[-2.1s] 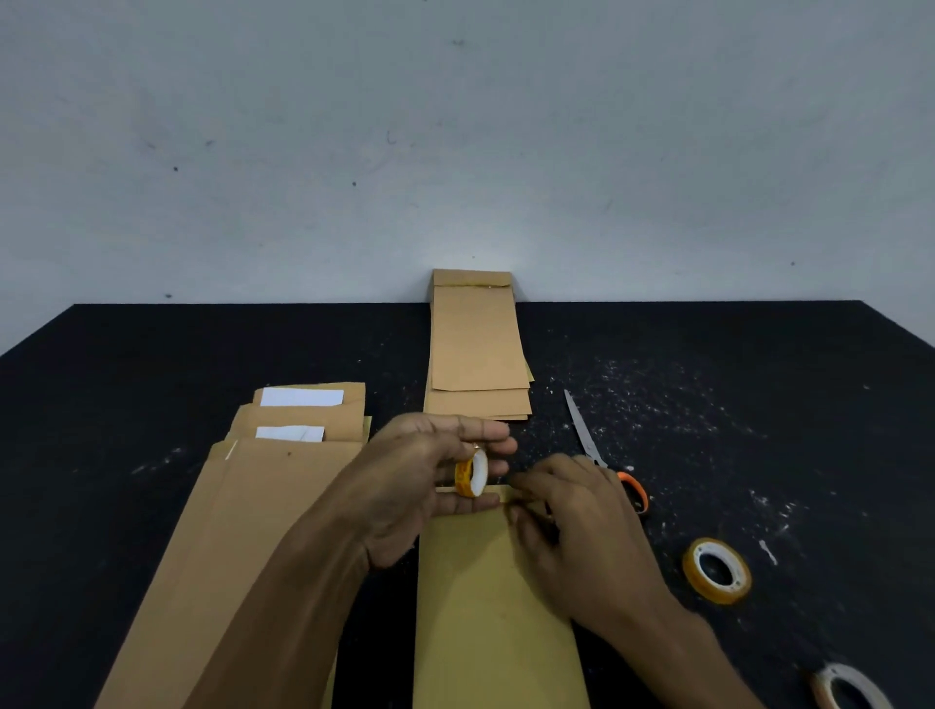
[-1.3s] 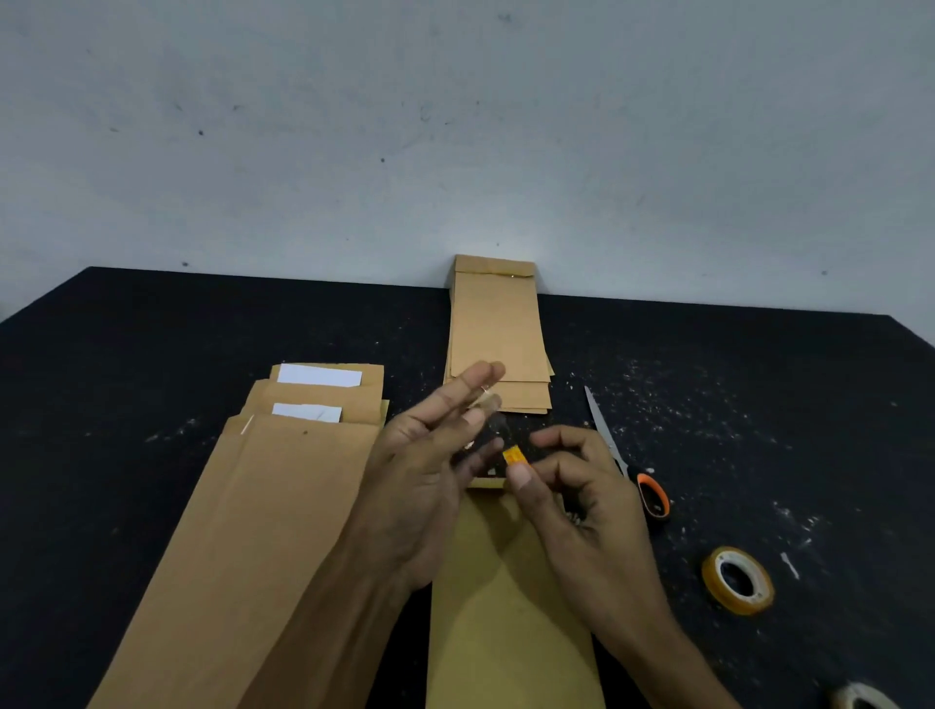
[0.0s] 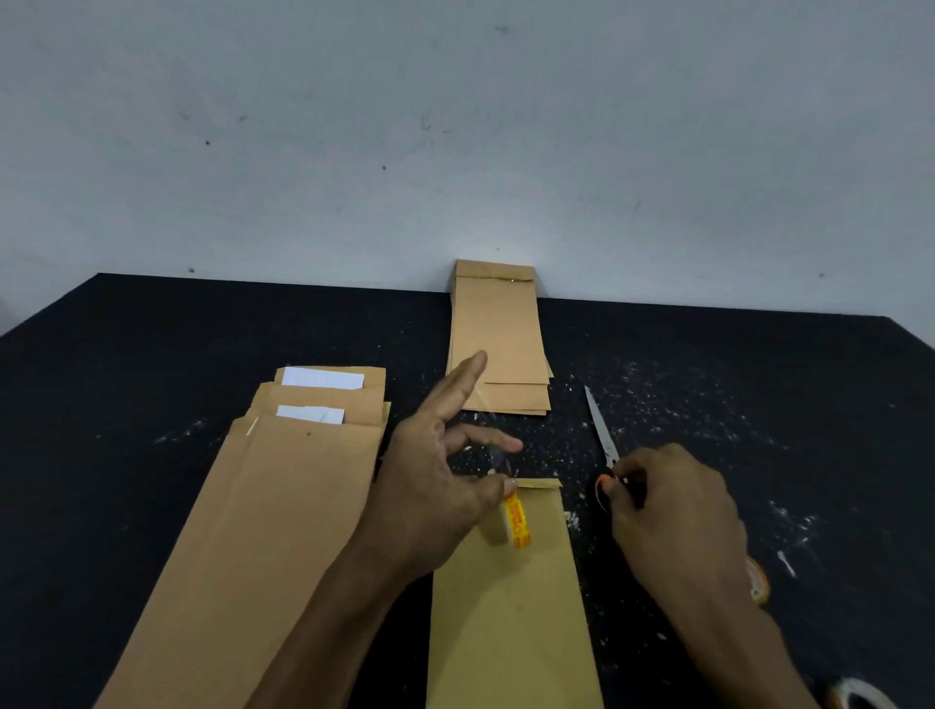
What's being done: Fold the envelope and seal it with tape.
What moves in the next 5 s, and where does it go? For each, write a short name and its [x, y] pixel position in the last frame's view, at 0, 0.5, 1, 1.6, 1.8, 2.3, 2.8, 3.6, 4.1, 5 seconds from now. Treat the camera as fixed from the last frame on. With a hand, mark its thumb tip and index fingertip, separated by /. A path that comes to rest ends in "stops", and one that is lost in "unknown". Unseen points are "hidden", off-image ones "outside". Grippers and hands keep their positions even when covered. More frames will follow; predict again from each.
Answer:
small yellow tape roll: [514, 520] [503, 527] [423, 460] [402, 521] [420, 481] [484, 486] [508, 490] [494, 434] [479, 437] [488, 436]
orange and black scissors: [611, 459] [614, 459] [576, 493] [544, 543] [564, 500] [609, 464] [605, 468] [596, 480] stops
strip of clear tape: hidden hidden hidden hidden [435, 348] [481, 359] hidden hidden hidden [428, 375]
left hand: [515, 485]/[488, 350] [508, 490]/[492, 353] [434, 423]/[460, 265] [433, 481]/[487, 336] [436, 445]/[460, 293] [491, 451]/[492, 297] [524, 449]/[520, 304] [516, 448]/[486, 414] [485, 440]/[473, 443] [387, 354]/[404, 319]
right hand: [604, 469]/[609, 467] [617, 483]/[602, 480] [572, 544]/[545, 491] [553, 602]/[525, 547] [567, 554]/[553, 507] [587, 474]/[624, 457] [511, 439]/[497, 443] [496, 394]/[495, 394] [495, 417]/[496, 415] [505, 394]/[506, 385]

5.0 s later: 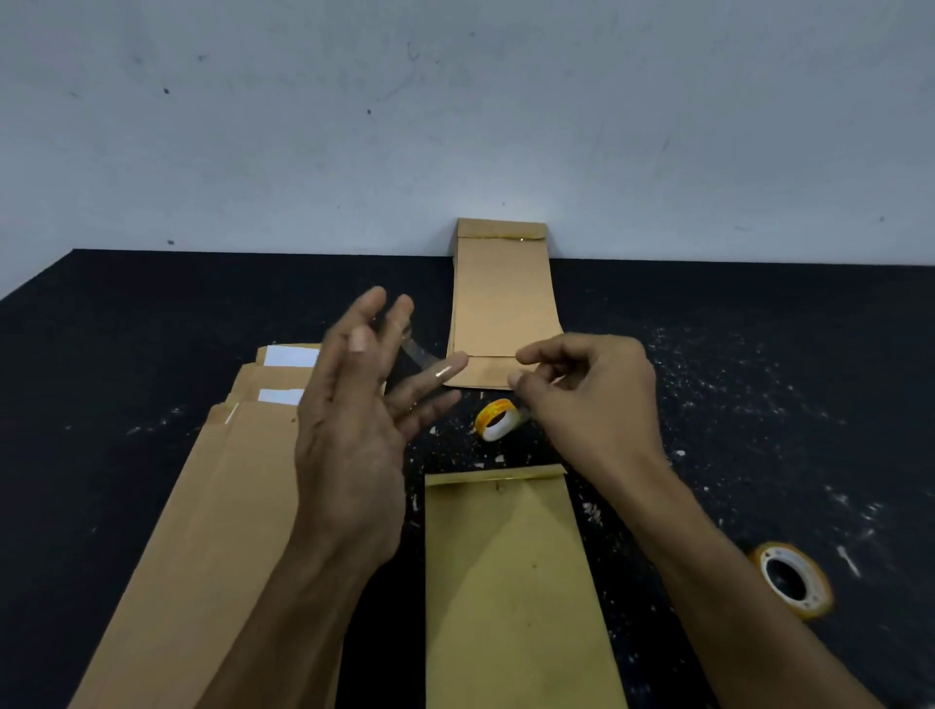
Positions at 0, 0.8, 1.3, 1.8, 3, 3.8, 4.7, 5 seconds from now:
yellow envelope: [514, 592] [514, 592] [514, 592] [514, 592] [527, 632] stops
strip of clear tape: [421, 354] [450, 350] [511, 311] [490, 348] [494, 485] [493, 492] stops
left hand: [367, 331]/[390, 287] [405, 344]/[426, 288] [411, 353]/[418, 315] [423, 360]/[436, 373] [479, 468]/[460, 495] [482, 471]/[450, 497] [453, 479]/[440, 458] [452, 476]/[439, 455]
right hand: [515, 372]/[516, 361] [478, 366]/[483, 380] [540, 304]/[552, 316] [518, 332]/[535, 345] [507, 473]/[535, 487] [502, 481]/[532, 488] [515, 487]/[544, 477] [522, 490]/[558, 456]

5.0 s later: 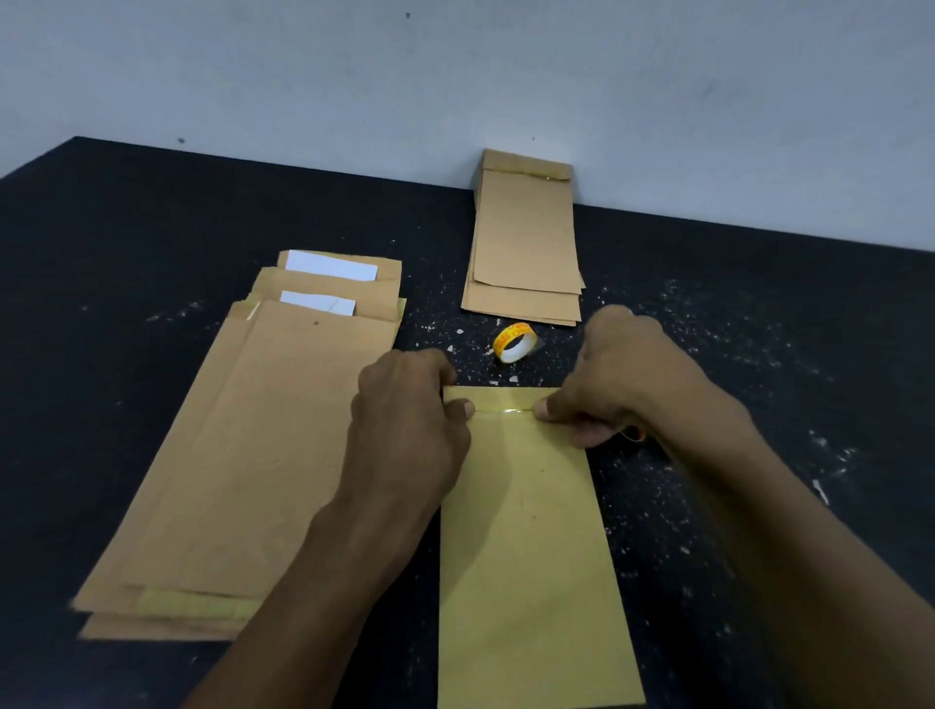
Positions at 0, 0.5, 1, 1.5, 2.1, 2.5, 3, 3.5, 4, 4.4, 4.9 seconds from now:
yellow envelope: [529, 534] [528, 532] [513, 458] [552, 296] [522, 218] [524, 215] [524, 203] stops
brown envelope: [266, 427] [266, 427] [266, 427] [266, 427] [266, 427] [266, 427] [266, 427] [271, 423] [230, 392] [261, 368] [309, 380]
left hand: [469, 389]/[457, 369] [454, 393]/[457, 378] [451, 310]/[459, 298] [500, 248]/[504, 241] [492, 194]/[477, 193] [493, 177]/[475, 172] [337, 252]/[315, 239] [276, 360]/[229, 319] [251, 293]/[242, 271] [270, 259]/[288, 227] [332, 255]/[345, 230]
right hand: [532, 410]/[567, 384] [538, 411]/[557, 379] [556, 405]/[563, 383] [593, 271]/[587, 280] [551, 203]/[565, 206] [548, 208]/[571, 198] [394, 273]/[401, 259] [363, 334]/[373, 330] [345, 226]/[344, 172] [375, 214]/[361, 151] [430, 269]/[402, 181]

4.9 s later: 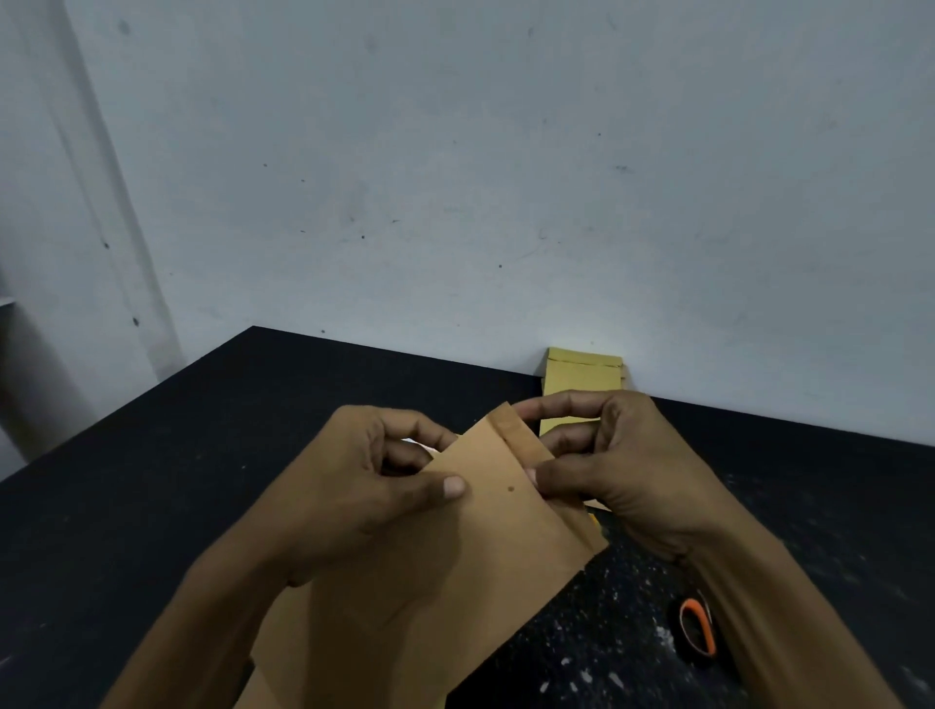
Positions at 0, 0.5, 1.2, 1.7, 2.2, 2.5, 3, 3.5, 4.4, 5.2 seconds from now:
small yellow tape roll: [582, 528] [582, 528] [582, 528] [582, 528] [577, 530] [585, 533] [586, 525] [599, 538] [637, 530] [628, 583]
orange and black scissors: [697, 624] [697, 624] [697, 624] [697, 624] [697, 624] [697, 624] [697, 624] [697, 624] hidden [695, 585]
brown envelope: [435, 570] [544, 613] [567, 695] outside [565, 706] [570, 703] [581, 703] [591, 701] stops
left hand: [463, 478]/[469, 456] [514, 506]/[533, 484] [541, 572]/[564, 560] [572, 517]/[567, 527] [624, 520]/[608, 533] [621, 536]/[596, 531] [595, 499]/[630, 505] [606, 509]/[632, 489] [618, 495]/[605, 407] [629, 546]/[615, 422]
right hand: [524, 485]/[508, 421] [608, 524]/[591, 486] [614, 600]/[596, 585] [625, 598]/[607, 598] [620, 601]/[607, 598] [620, 598]/[603, 591] [618, 602]/[602, 584] [626, 574]/[628, 533] [648, 550]/[619, 540] [707, 580]/[706, 580]

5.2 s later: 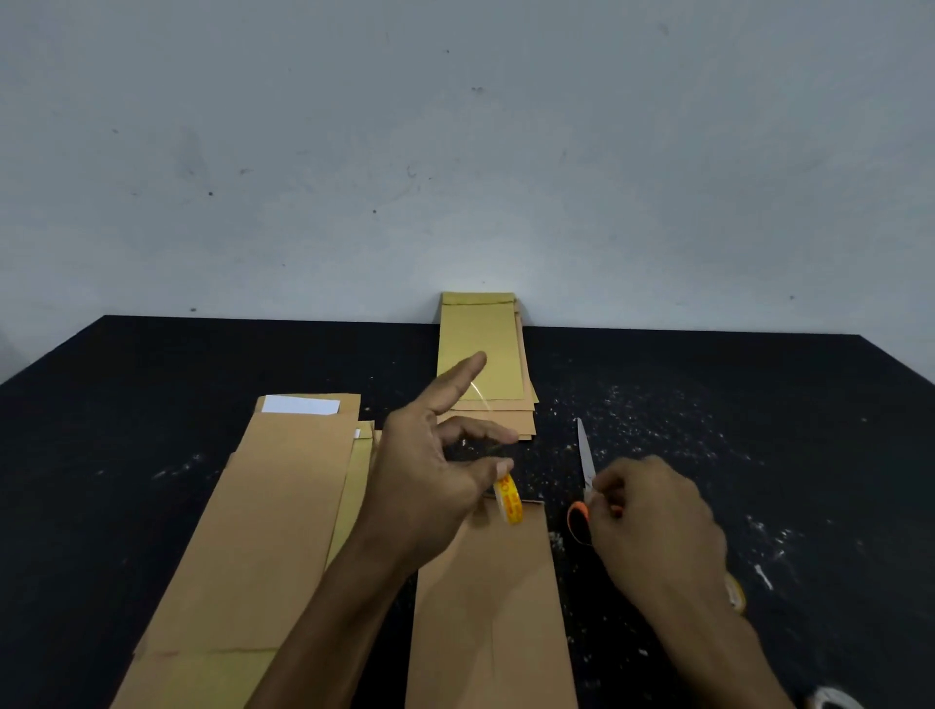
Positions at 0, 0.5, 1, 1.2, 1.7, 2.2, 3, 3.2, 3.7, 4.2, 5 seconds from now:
small yellow tape roll: [507, 500] [498, 516] [441, 476] [400, 509] [387, 563] [423, 507] [505, 530] [517, 533] [533, 451] [509, 466] [513, 465]
orange and black scissors: [590, 490] [594, 486] [537, 485] [536, 533] [523, 568] [585, 477] [576, 434] stops
strip of clear tape: hidden hidden hidden hidden [429, 457] [421, 393] hidden hidden hidden hidden [493, 371]
left hand: [506, 466]/[481, 351] [502, 483]/[489, 365] [444, 448]/[425, 331] [416, 477]/[432, 353] [404, 523]/[459, 414] [436, 478]/[444, 354] [518, 485]/[523, 359] [533, 498]/[520, 364] [567, 491]/[523, 424] [517, 457]/[499, 450] [444, 332]/[486, 326]
right hand: [586, 482]/[585, 482] [598, 499]/[601, 505] [534, 530]/[523, 484] [538, 594]/[518, 539] [536, 624]/[507, 566] [568, 498]/[596, 497] [503, 476]/[492, 497] [521, 481]/[506, 485] [547, 410]/[543, 406] [528, 452]/[527, 438] [530, 414]/[529, 398]

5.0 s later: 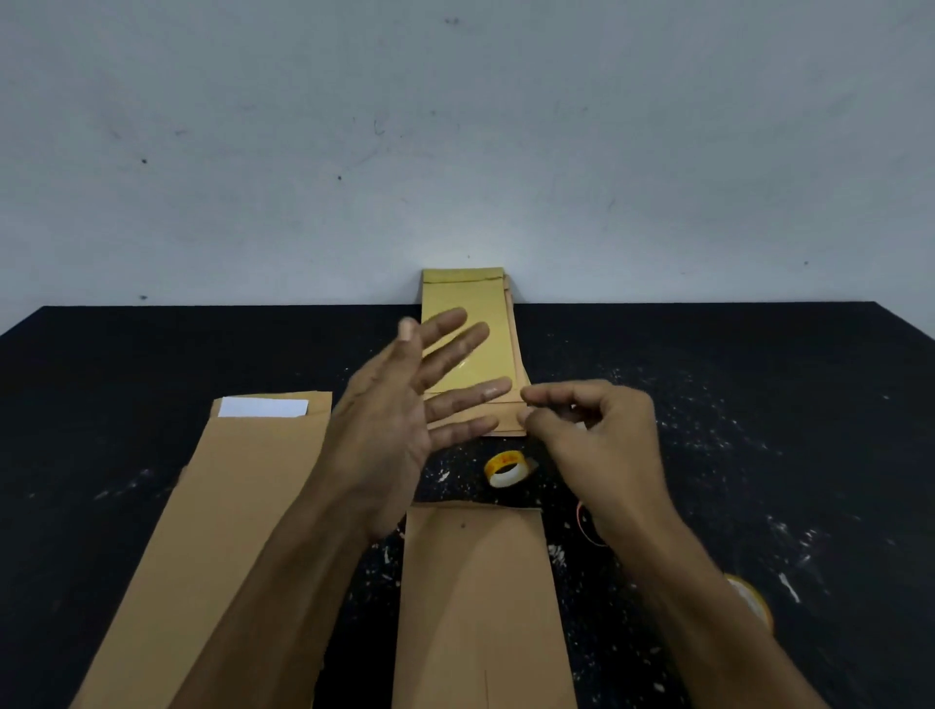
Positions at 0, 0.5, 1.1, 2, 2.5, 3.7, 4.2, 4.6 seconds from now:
brown envelope: [481, 614] [481, 614] [481, 614] [481, 614] [481, 614] [502, 677] stops
strip of clear tape: [479, 368] [506, 372] [516, 364] [509, 388] [476, 483] [466, 532] stops
left hand: [418, 325]/[469, 312] [440, 336]/[500, 323] [453, 330]/[492, 299] [470, 388]/[478, 406] [446, 471]/[439, 494] [452, 508]/[435, 526] [451, 514]/[434, 527] [451, 514]/[408, 528]
right hand: [524, 411]/[522, 394] [522, 396]/[523, 408] [525, 377]/[517, 393] [555, 382]/[553, 390] [517, 478]/[527, 500] [491, 519]/[502, 537] stops

